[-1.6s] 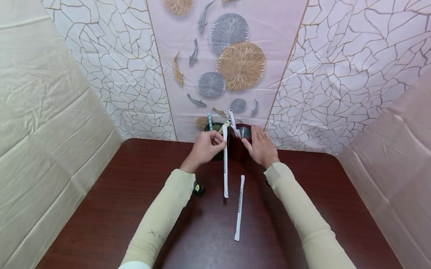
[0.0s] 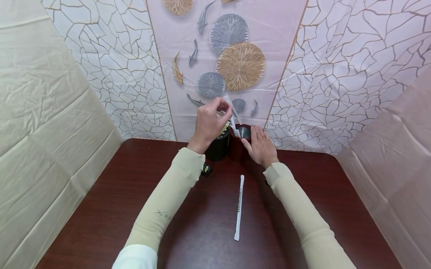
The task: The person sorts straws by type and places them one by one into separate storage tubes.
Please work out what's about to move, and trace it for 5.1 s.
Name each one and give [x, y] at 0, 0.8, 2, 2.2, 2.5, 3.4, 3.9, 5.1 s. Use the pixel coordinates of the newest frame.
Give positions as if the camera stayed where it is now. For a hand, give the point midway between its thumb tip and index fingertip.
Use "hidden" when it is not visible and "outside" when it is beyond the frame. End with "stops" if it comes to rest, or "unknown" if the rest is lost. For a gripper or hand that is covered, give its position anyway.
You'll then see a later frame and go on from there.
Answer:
white paper-wrapped straw: [236, 116] [236, 126] hidden hidden hidden hidden hidden hidden
left hand: [234, 107] [238, 113] [232, 139] [234, 149] [236, 162] [242, 191] stops

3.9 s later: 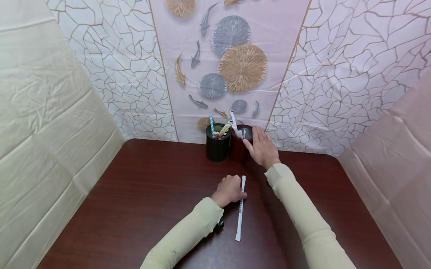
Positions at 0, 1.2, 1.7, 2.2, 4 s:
white paper-wrapped straw: [241, 208] [240, 207] [236, 205] [228, 192] [231, 100]
left hand: [245, 192] [244, 191] [239, 190] [232, 177] [234, 94]

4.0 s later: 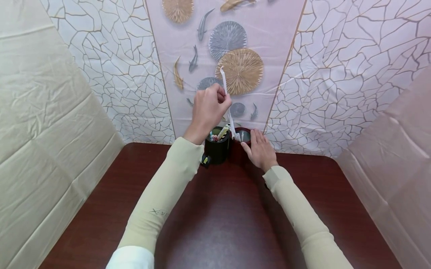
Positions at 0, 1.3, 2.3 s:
white paper-wrapped straw: [228, 103] [238, 116] [235, 129]
left hand: [231, 97] [241, 106] [240, 112]

